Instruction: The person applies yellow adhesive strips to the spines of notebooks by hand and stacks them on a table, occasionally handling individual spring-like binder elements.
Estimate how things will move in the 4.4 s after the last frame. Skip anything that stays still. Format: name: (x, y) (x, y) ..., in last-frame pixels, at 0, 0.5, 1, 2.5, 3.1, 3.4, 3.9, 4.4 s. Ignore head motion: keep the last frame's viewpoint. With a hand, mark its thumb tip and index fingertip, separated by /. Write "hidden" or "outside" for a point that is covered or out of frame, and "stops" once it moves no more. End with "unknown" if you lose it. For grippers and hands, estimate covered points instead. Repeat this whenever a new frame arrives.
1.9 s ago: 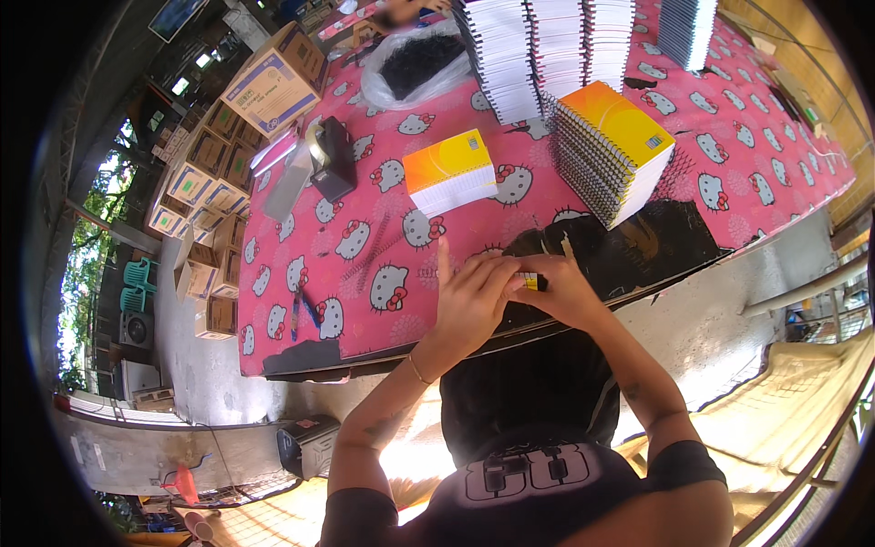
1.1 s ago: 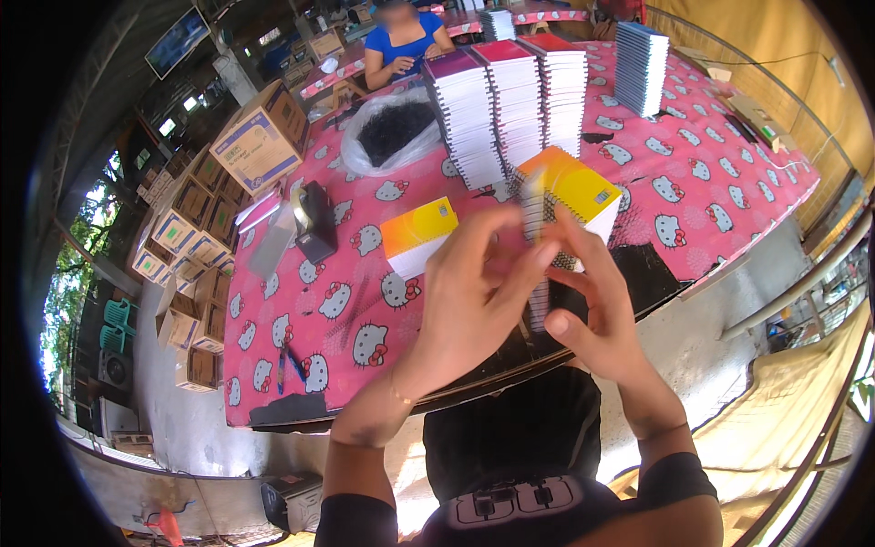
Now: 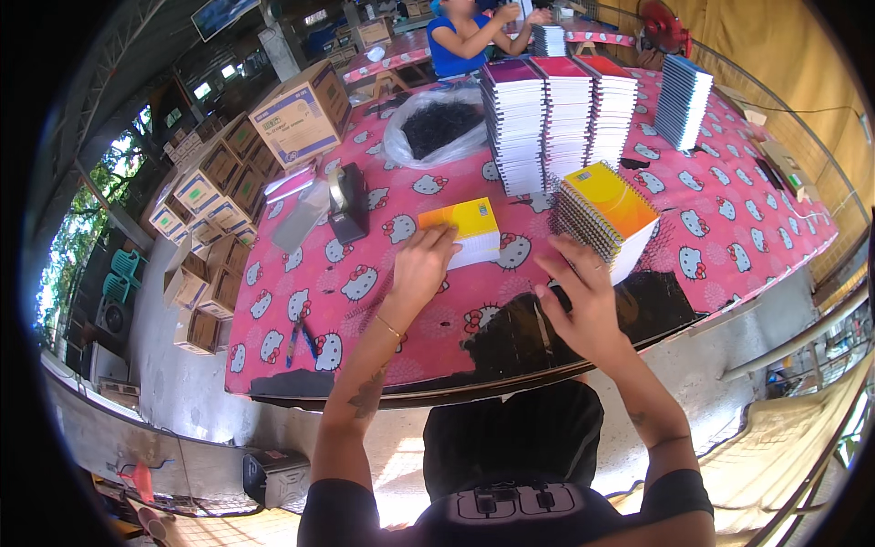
yellow-orange spiral notebook: (458, 220) (457, 217) (511, 305) (498, 327) (506, 334) stops
left hand: (456, 247)/(453, 233) (449, 235)/(450, 231) (486, 296)/(492, 287) (463, 322)/(461, 309) (500, 344)/(466, 293) (505, 343)/(469, 291) (492, 333)/(489, 320) (489, 337)/(485, 322)
right hand: (546, 290)/(544, 260) (516, 316)/(513, 292) (525, 312)/(541, 267) (515, 333)/(506, 318) (513, 335)/(507, 318) (511, 336)/(503, 319) (519, 340)/(506, 320) (516, 342)/(502, 324)

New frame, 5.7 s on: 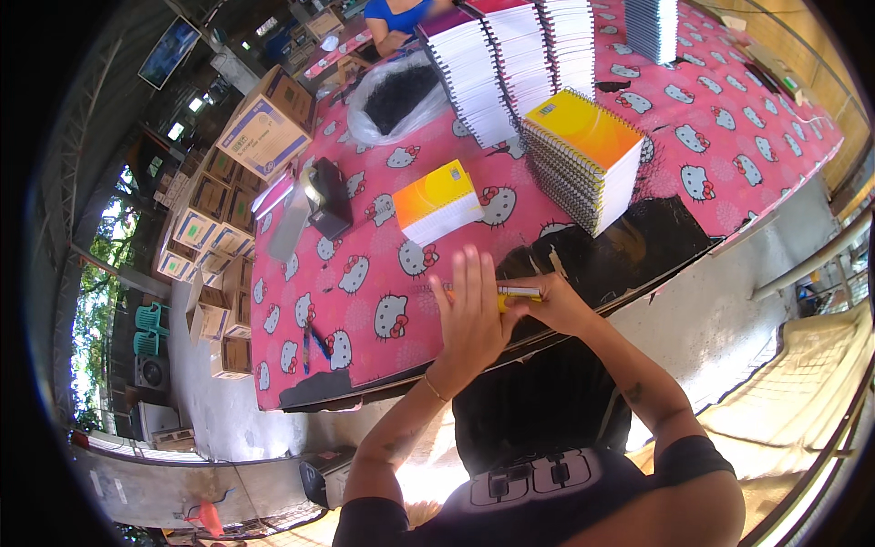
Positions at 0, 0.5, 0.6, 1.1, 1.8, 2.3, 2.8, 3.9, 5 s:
yellow-orange spiral notebook: (503, 295) (500, 296) (483, 297) (498, 297) (496, 303) (533, 106) (582, 129) stops
left hand: (529, 327)/(485, 277) (532, 328)/(492, 278) (533, 331)/(494, 280) (506, 294)/(505, 283) (507, 300)/(502, 287) (525, 164)/(537, 146) (569, 165)/(584, 153) (442, 220)/(439, 204) (422, 192)/(417, 180)
right hand: (509, 307)/(496, 288) (504, 305)/(494, 288) (504, 306)/(495, 291) (509, 309)/(507, 291) (526, 292)/(526, 283) (618, 168)/(643, 119) (616, 165)/(623, 125) (556, 266)/(548, 248) (475, 213)/(478, 176)

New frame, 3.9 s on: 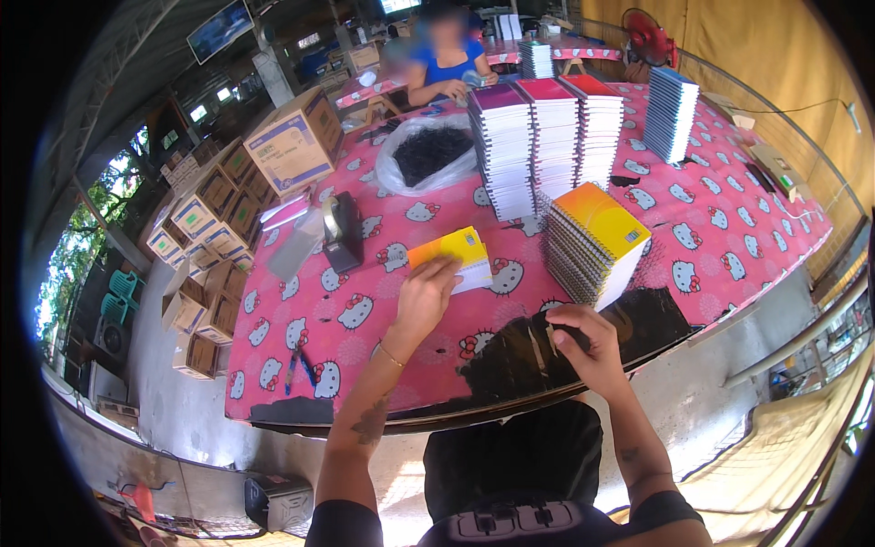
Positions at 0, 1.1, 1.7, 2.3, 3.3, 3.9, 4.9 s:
yellow-orange spiral notebook: (447, 250) (453, 247) (516, 348) (518, 348) (521, 347) (516, 349) (500, 346)
left hand: (457, 276)/(457, 261) (443, 247)/(442, 234) (411, 403)/(384, 348) unknown
right hand: (559, 334)/(555, 318) (487, 276)/(496, 243) (534, 347)/(543, 333) (531, 349)/(542, 330) (536, 349)/(545, 334) (529, 352)/(537, 332) (514, 352)/(511, 339)

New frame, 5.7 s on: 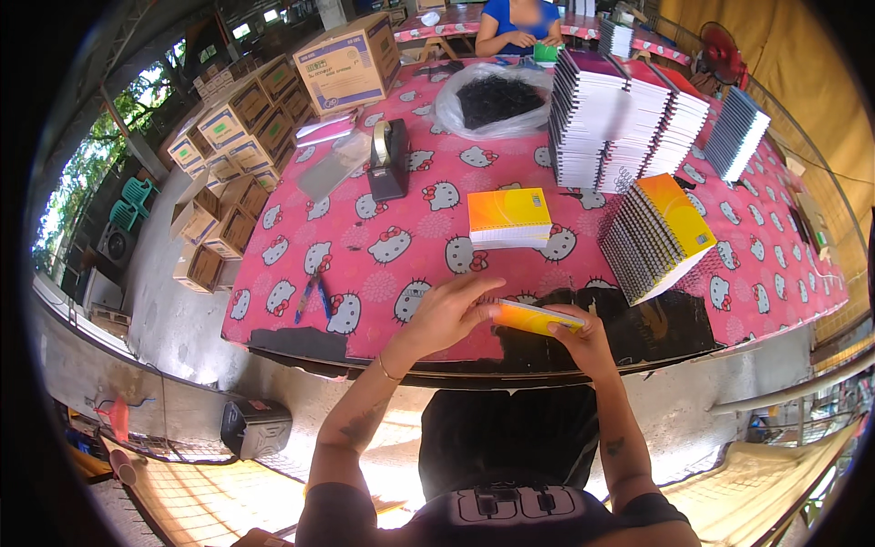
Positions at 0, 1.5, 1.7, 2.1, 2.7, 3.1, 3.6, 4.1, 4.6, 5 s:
yellow-orange spiral notebook: (536, 320) (547, 336) (546, 331) (538, 346) (526, 327) (521, 331) (507, 328) (509, 325) (519, 326) (527, 328)
left hand: (496, 304)/(493, 293) (536, 353)/(521, 296) (539, 347)/(521, 286) (545, 337)/(521, 273) (539, 366)/(522, 311) (546, 364)/(521, 305) (549, 385)/(531, 327) (550, 362)/(535, 314) (550, 333)/(548, 321) (550, 328)/(549, 316)
right hand: (549, 326)/(545, 311) (556, 338)/(554, 319) (554, 334)/(552, 314) (543, 346)/(537, 324) (536, 336)/(531, 317) (532, 339)/(525, 318) (529, 345)/(523, 322) (526, 338)/(523, 325) (561, 339)/(558, 326) (569, 324)/(565, 318)

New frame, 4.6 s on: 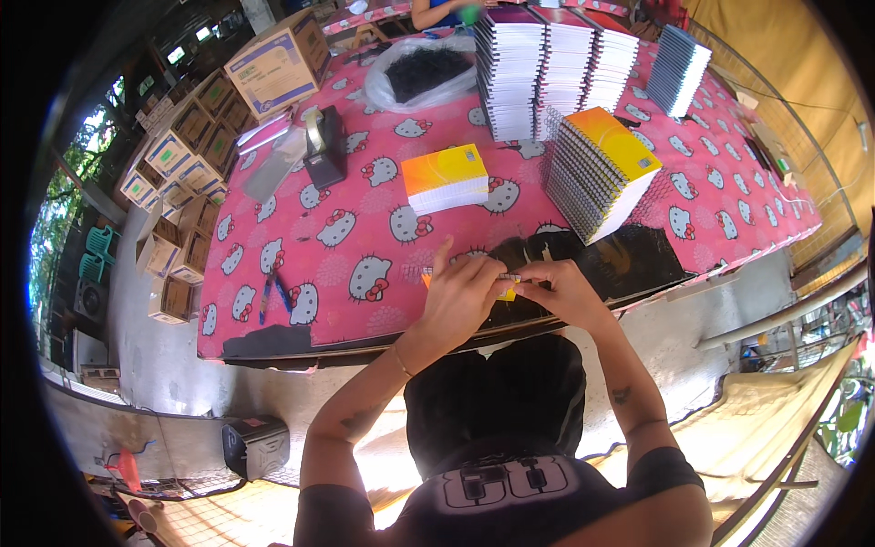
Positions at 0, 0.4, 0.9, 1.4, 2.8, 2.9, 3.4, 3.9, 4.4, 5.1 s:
yellow-orange spiral notebook: (473, 283) (481, 284) (520, 280) (617, 131) (614, 143) stops
left hand: (505, 284)/(500, 273) (504, 279)/(501, 267) (512, 271)/(514, 251) (557, 138)/(556, 114) (374, 78)/(371, 72) (376, 76)/(372, 71) (364, 66)/(359, 59) (354, 63)/(350, 59) (357, 72)/(351, 68) (358, 72)/(344, 70)
right hand: (518, 289)/(513, 276) (523, 273)/(518, 267) (539, 259)/(546, 242) (625, 124)/(611, 104) (420, 336)/(418, 320) (422, 335)/(419, 318) (421, 320)/(419, 303) stops

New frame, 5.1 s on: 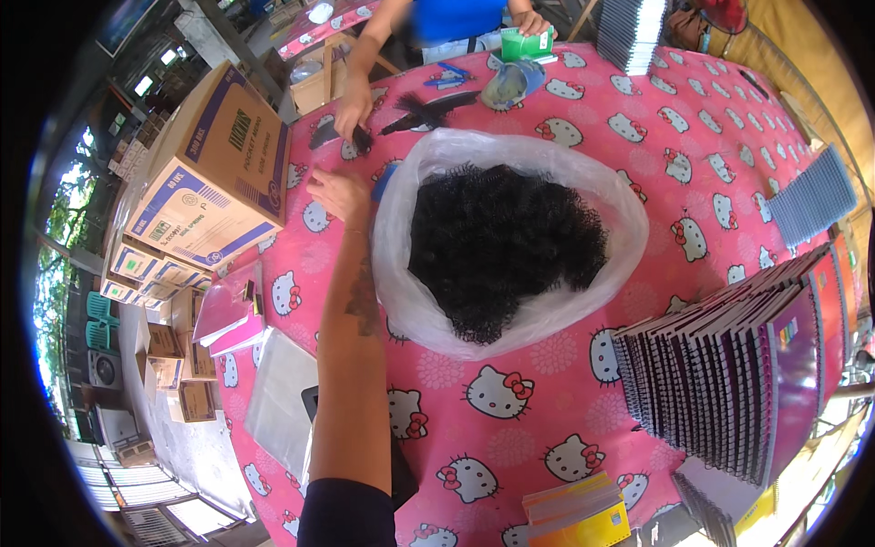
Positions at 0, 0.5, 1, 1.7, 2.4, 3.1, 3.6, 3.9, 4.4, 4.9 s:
bunch of black spiral binding coils: (360, 138) (326, 141) (325, 184) outside (433, 538) outside outside stops
left hand: (340, 168)/(316, 166) (308, 141)/(335, 133) (328, 159)/(331, 157) (365, 534)/(367, 527) (421, 495)/(406, 483) (470, 539)/(463, 536) (406, 440)/(377, 419) (407, 347)/(378, 310) (406, 292)/(371, 250) (404, 286)/(369, 249)
right hand: outside outside outside outside outside (583, 523)/(577, 518) unknown

